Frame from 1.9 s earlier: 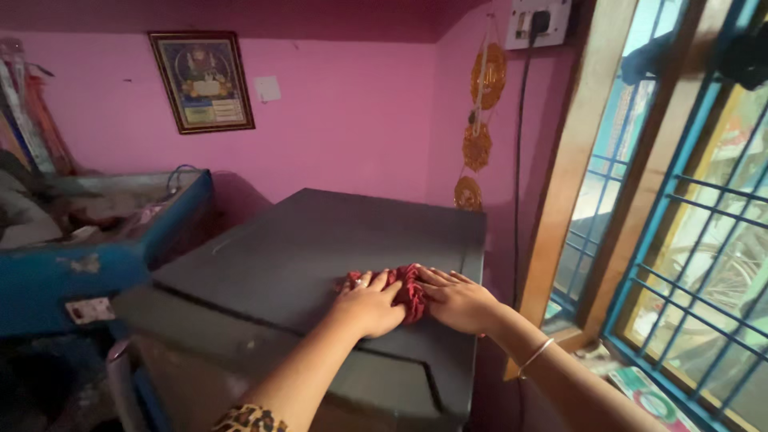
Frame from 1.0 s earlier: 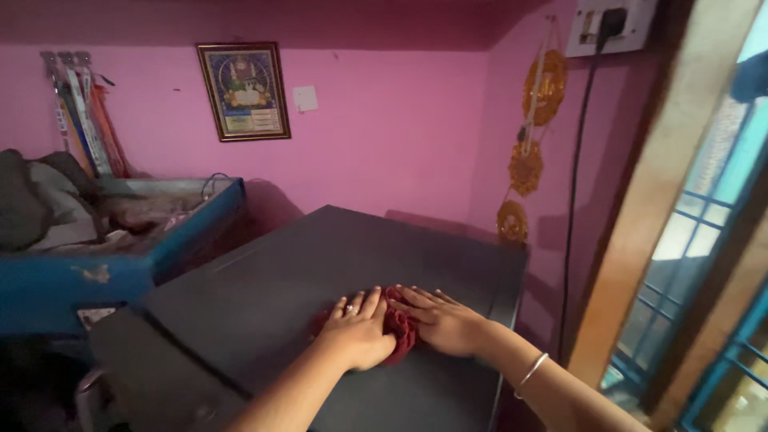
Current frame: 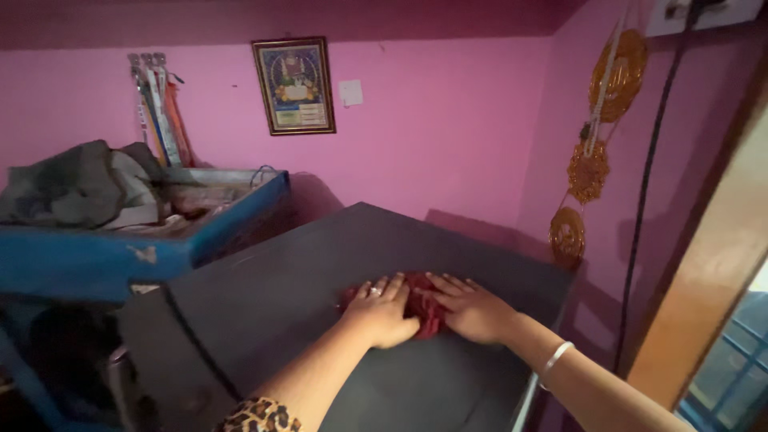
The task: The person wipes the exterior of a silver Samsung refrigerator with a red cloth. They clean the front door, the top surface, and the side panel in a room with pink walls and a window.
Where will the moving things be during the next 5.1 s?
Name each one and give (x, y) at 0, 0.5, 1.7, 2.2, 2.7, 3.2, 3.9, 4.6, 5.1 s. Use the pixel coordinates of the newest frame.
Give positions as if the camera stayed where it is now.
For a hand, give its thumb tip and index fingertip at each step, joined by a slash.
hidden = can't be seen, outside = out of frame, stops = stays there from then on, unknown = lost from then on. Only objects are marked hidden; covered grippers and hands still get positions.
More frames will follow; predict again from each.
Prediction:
red cloth: (418, 302) (403, 384) (423, 288) (358, 370) (257, 358) (314, 263) (446, 298) (372, 398) (451, 371)
left hand: (415, 323)/(402, 282) (395, 411)/(389, 346) (423, 299)/(409, 265) (320, 379)/(334, 324) (189, 286)/(208, 249) (252, 308)/(221, 270) (265, 293)/(240, 271) (271, 303)/(252, 264) outside/(359, 355)
right hand: (438, 312)/(423, 287) (439, 402)/(412, 376) (438, 290)/(424, 269) (414, 423)/(371, 347) (270, 389)/(241, 359) (317, 252)/(317, 242) (440, 300)/(450, 266) outside/(350, 404) (493, 397)/(474, 372)

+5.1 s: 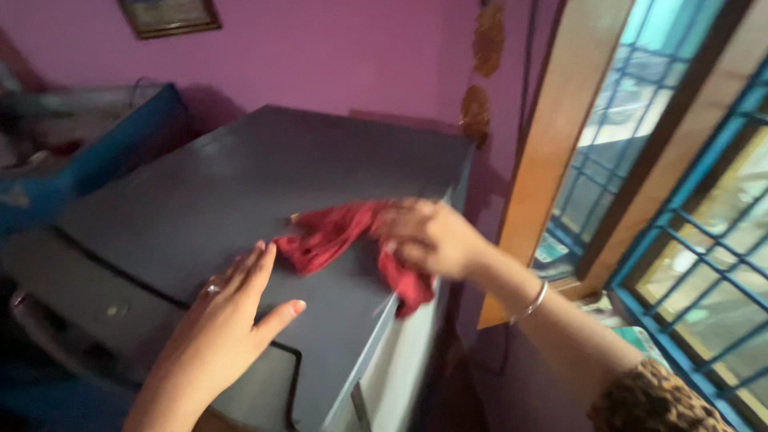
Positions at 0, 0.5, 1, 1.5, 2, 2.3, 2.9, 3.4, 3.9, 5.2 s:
red cloth: (360, 238) (380, 219) (366, 307) (410, 246) (434, 250) (492, 251) (512, 262) (431, 216) (423, 287) (432, 283)
left hand: (299, 305)/(266, 239) (311, 330)/(278, 289) (279, 361)/(272, 332) (311, 348)/(301, 327) (336, 324)/(311, 313) (482, 294)/(466, 253) (506, 247)/(492, 237) (422, 273)/(387, 250) (409, 277)/(377, 271) (404, 286)/(378, 277)
right hand: (398, 250)/(381, 235) (403, 228)/(395, 213) (387, 335)/(365, 309) (439, 281)/(413, 249) (464, 279)/(455, 259) (516, 269)/(512, 250) (525, 264)/(528, 234) (441, 210)/(448, 191) (410, 296)/(422, 261) (434, 294)/(424, 257)

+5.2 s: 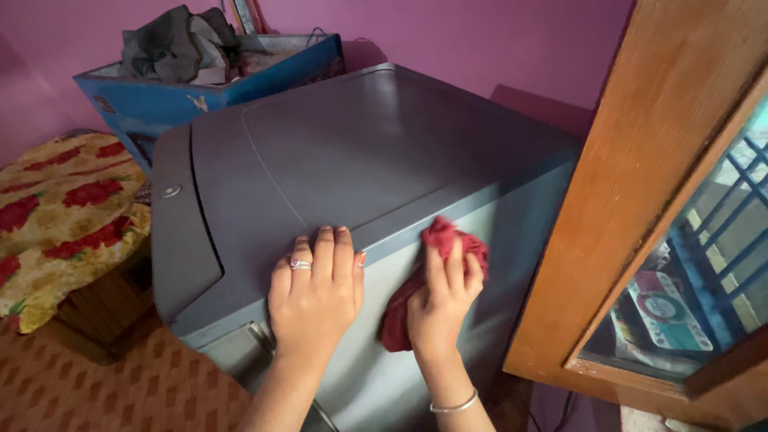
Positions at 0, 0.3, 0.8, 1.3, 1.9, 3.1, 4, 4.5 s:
red cloth: (432, 274) (424, 274) (364, 283) (382, 272) (352, 281) (267, 324) (283, 337) (262, 340)
left hand: (358, 250)/(335, 229) (354, 250)/(333, 228) (277, 245)/(267, 216) (271, 246)/(266, 213) (265, 237)/(261, 213) (175, 286)/(198, 267) (163, 291)/(190, 272) (167, 290)/(192, 273)
right hand: (434, 288)/(431, 242) (434, 288)/(424, 248) (355, 308)/(351, 271) (396, 294)/(382, 259) (365, 302)/(356, 261) (268, 323)/(268, 316) (291, 329)/(280, 314) (267, 345)/(257, 333)

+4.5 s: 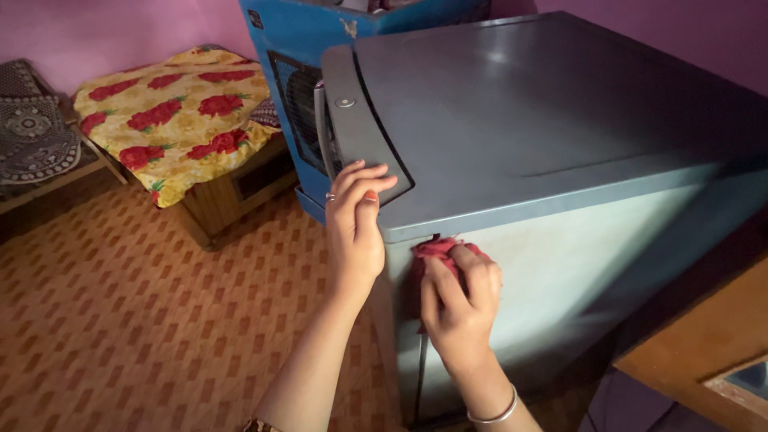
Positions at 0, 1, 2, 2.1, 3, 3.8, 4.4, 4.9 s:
red cloth: (439, 264) (400, 269) (396, 257) (395, 261) (407, 273) (390, 270) (404, 271) (386, 273)
right hand: (440, 270)/(440, 256) (423, 255)/(423, 235) (404, 271)/(400, 241) (416, 272)/(409, 236) (419, 260)/(420, 234) (421, 261)/(420, 232) (419, 258)/(418, 234) (407, 239)/(412, 235)

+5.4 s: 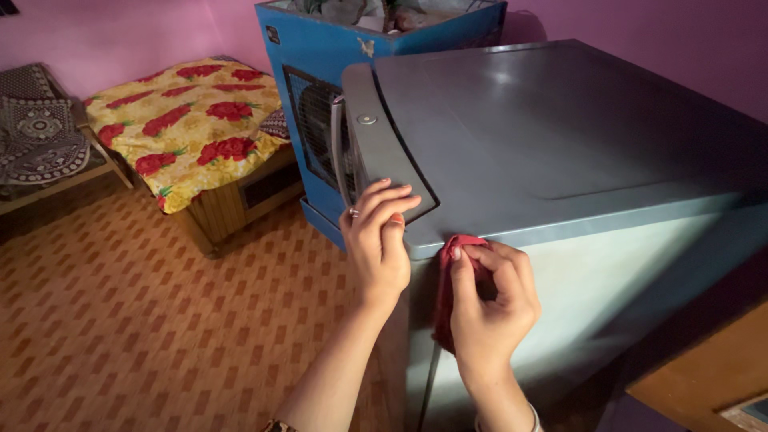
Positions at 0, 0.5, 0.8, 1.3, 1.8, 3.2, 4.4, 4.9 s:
red cloth: (454, 278) (446, 287) (608, 229) (469, 198) (588, 205) (674, 269) (597, 309) (546, 244)
left hand: (394, 218)/(415, 203) (396, 218)/(416, 202) (393, 216)/(414, 200) (386, 217)/(400, 191) (400, 212)/(408, 203) (606, 234)/(570, 174) (569, 230)/(563, 176) (482, 195)/(480, 168)
right hand: (459, 250)/(468, 247) (466, 259)/(478, 256) (650, 193)/(656, 195) (432, 216)/(432, 194) (604, 208)/(611, 203) (736, 247)/(737, 240) (679, 299)/(651, 283) (529, 248)/(563, 225)

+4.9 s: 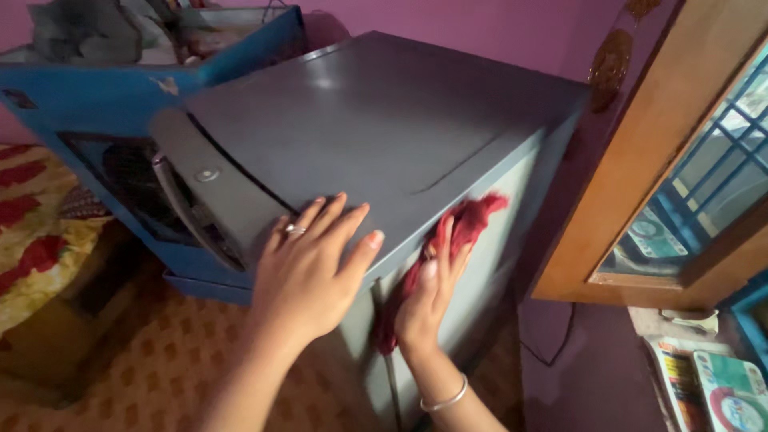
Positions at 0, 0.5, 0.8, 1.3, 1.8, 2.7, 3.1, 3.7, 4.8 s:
red cloth: (442, 250) (426, 326) (396, 332) (424, 278) (434, 322) (462, 275) (470, 254) (468, 264) (290, 194)
left hand: (375, 239)/(358, 208) (371, 231)/(354, 204) (364, 225)/(348, 200) (348, 239)/(338, 212) (331, 247)/(327, 228) (355, 250)/(356, 258) (370, 252)/(372, 263) (381, 257)/(378, 267) (380, 255)/(336, 205)
right hand: (432, 262)/(445, 225) (445, 304)/(439, 302) (420, 310)/(414, 306) (413, 282)/(425, 256) (454, 297)/(443, 296) (489, 252)/(481, 248) (499, 227)/(491, 221) (488, 244)/(490, 237) (298, 252)/(273, 232)

